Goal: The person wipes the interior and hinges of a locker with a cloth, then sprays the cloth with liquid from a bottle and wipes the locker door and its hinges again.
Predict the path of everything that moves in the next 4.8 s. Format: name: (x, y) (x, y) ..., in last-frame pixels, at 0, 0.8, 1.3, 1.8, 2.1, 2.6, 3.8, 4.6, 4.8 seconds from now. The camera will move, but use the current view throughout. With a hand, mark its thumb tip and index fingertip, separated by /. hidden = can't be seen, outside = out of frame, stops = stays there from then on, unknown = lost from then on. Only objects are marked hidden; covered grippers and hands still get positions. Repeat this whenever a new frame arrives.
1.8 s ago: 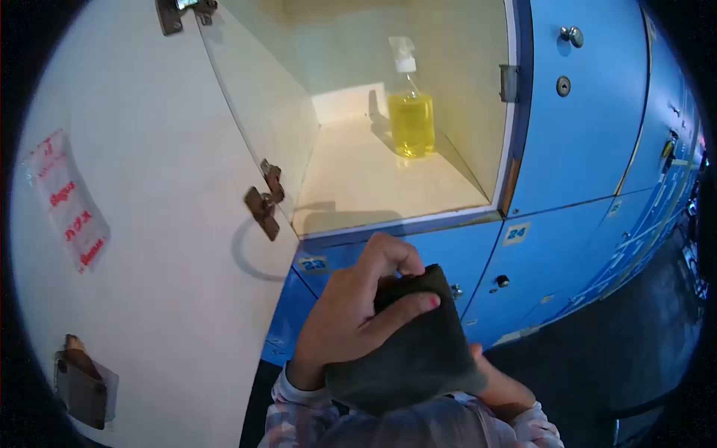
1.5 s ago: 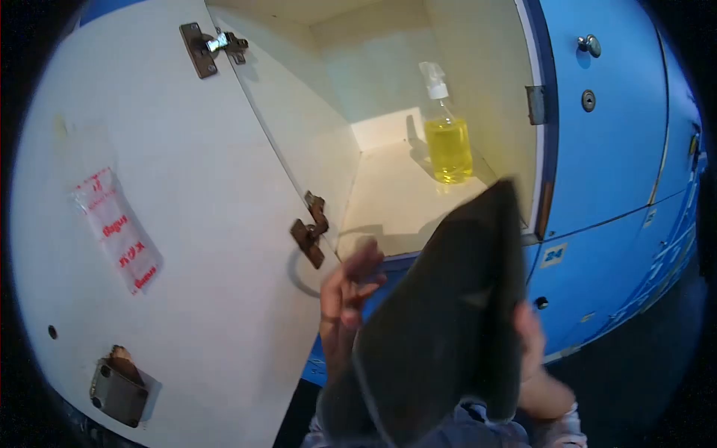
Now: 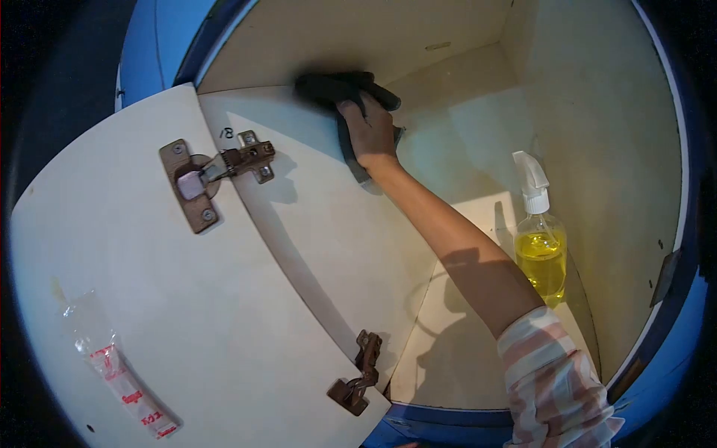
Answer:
dark gray cleaning cloth: (352, 103) (386, 107) (402, 136) (422, 180) (432, 204) (442, 222) (395, 196) (353, 272) (375, 251)
left hand: outside/(409, 439) (408, 418)/(409, 408) (408, 445)/(411, 434) outside/(409, 445) outside outside outside outside unknown
right hand: (343, 103)/(344, 98) (382, 99)/(383, 98) (394, 131)/(400, 128) (416, 171)/(419, 168) (427, 185)/(435, 188) (439, 204)/(445, 209) (397, 163)/(393, 180) (346, 234)/(352, 253) (390, 188)/(381, 208)

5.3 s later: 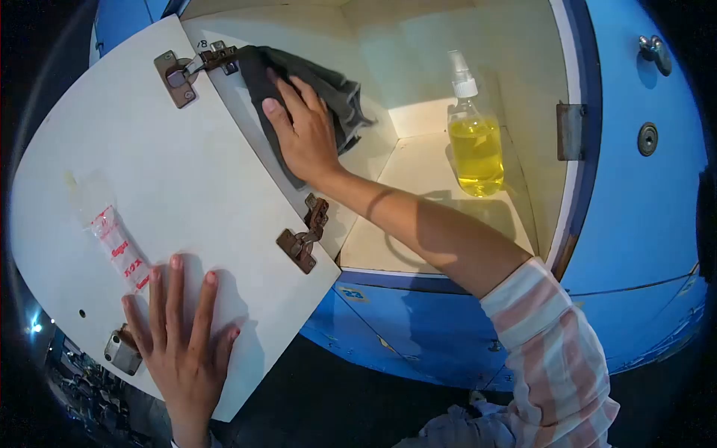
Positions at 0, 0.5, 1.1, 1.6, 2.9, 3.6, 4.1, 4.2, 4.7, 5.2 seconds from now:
dark gray cleaning cloth: (305, 101) (336, 76) (363, 69) (375, 64) (428, 128) (425, 145) (419, 176) (415, 183) (396, 208) (335, 138)
left hand: (227, 330)/(206, 279) (159, 347)/(99, 331) (141, 344)/(80, 327) (131, 333)/(74, 328) (131, 349)/(78, 330) (139, 356)/(92, 335) (147, 358)/(104, 341) (150, 359)/(107, 341) (141, 360)/(103, 334) (136, 352)/(97, 331)
right hand: (269, 104)/(279, 80) (310, 70)/(322, 61) (342, 57)/(352, 51) (360, 53)/(365, 50) (394, 143)/(394, 138) (386, 173)/(382, 168) (367, 206)/(368, 204) (364, 216)/(366, 214) (370, 249)/(359, 246) (325, 92)/(313, 89)

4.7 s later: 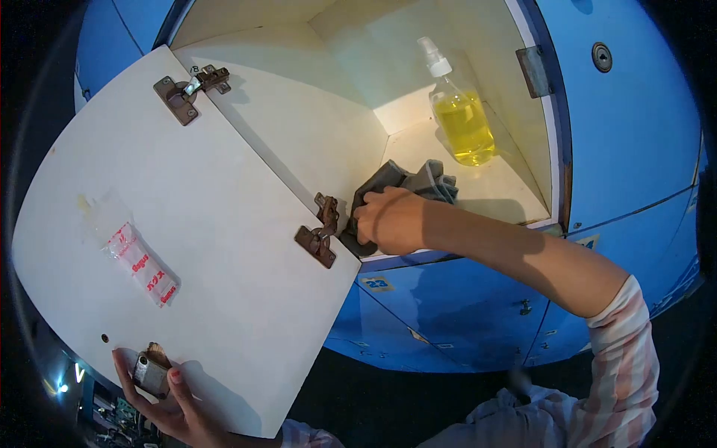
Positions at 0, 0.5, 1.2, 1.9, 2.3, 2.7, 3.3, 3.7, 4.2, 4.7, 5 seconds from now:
dark gray cleaning cloth: (401, 190) (332, 134) (291, 137) (301, 134) (350, 160) (379, 170) (335, 190) (375, 199) (379, 176) (397, 158) (390, 135)
left hand: (168, 374)/(124, 355) (163, 369)/(118, 356) (167, 366)/(118, 353) (167, 371)/(115, 357) (164, 373)/(113, 360) (168, 375)/(119, 359) (161, 370)/(117, 356) (177, 369)/(127, 348) (166, 364)/(119, 355) (165, 346)/(133, 354) (167, 385)/(140, 391)
right hand: (384, 234)/(373, 235) (315, 93)/(303, 95) (268, 116)/(233, 104) (284, 117)/(240, 115) (335, 147)/(284, 153) (358, 165)/(313, 174) (321, 160)/(286, 153) (351, 184)/(321, 197) (352, 160)/(328, 173) (368, 139)/(359, 144) (369, 108)/(371, 103)

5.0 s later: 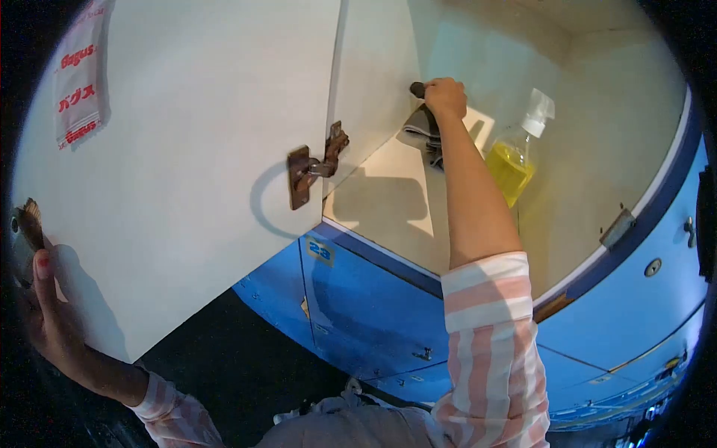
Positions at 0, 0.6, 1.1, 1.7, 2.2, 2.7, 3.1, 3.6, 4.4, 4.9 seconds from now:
dark gray cleaning cloth: (425, 123) (424, 98) (423, 116) (437, 128) (444, 141) (439, 160) (432, 170) (418, 199) (392, 185) (384, 84)
right hand: (432, 86)/(435, 84) (433, 75)/(436, 61) (432, 95)/(429, 88) (416, 114)/(417, 111) (412, 125)/(410, 122) (396, 146)/(395, 143) (375, 159)/(372, 152) (371, 203)/(341, 202) (381, 140)/(350, 128) (387, 36)/(394, 2)

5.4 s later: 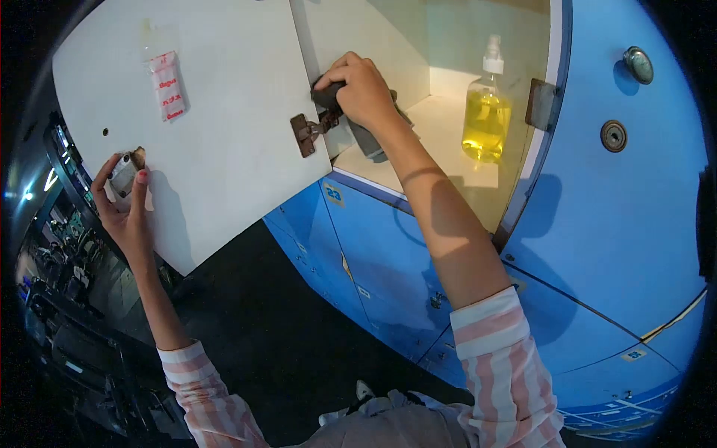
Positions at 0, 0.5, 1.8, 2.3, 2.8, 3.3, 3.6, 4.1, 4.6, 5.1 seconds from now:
dark gray cleaning cloth: (365, 125) (373, 125) (392, 162) (402, 152) (420, 140) (429, 128) (435, 121) (445, 112) (454, 109) (458, 105)
left hand: (139, 172)/(117, 159) (140, 172)/(115, 161) (139, 174)/(116, 161) (139, 174)/(115, 162) (140, 175)/(116, 161) (142, 174)/(116, 161) (140, 174)/(115, 162) (137, 177)/(113, 165) (130, 179)/(107, 168) (129, 180)/(102, 170)
right hand: (343, 88)/(319, 87) (346, 90)/(327, 96) (346, 155)/(337, 139) (360, 144)/(338, 147) (369, 128)/(370, 127) (386, 117)/(382, 116) (397, 107)/(398, 104) (407, 102)/(411, 98) (417, 95)/(423, 91) (424, 87)/(429, 87)

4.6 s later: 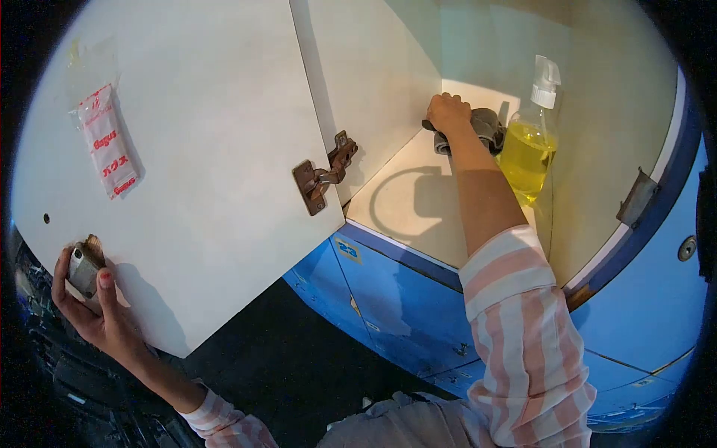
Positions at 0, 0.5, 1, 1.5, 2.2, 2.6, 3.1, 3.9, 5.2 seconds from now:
dark gray cleaning cloth: (473, 130) (476, 125) (469, 120) (429, 129) (387, 185) (394, 203) (400, 207) (413, 201) (443, 193)
left hand: (94, 269)/(66, 256) (94, 273)/(61, 259) (98, 272)/(64, 258) (98, 267)/(67, 252) (101, 274)/(74, 256) (100, 283)/(66, 260) (97, 274)/(66, 256) stops
right hand: (432, 113)/(438, 108) (439, 104)/(443, 103) (451, 91)/(454, 88) (424, 103)/(427, 99) (377, 139)/(381, 128) (371, 164)/(364, 154) (364, 183)/(368, 180) (375, 168)/(379, 160) (400, 157)/(401, 146)

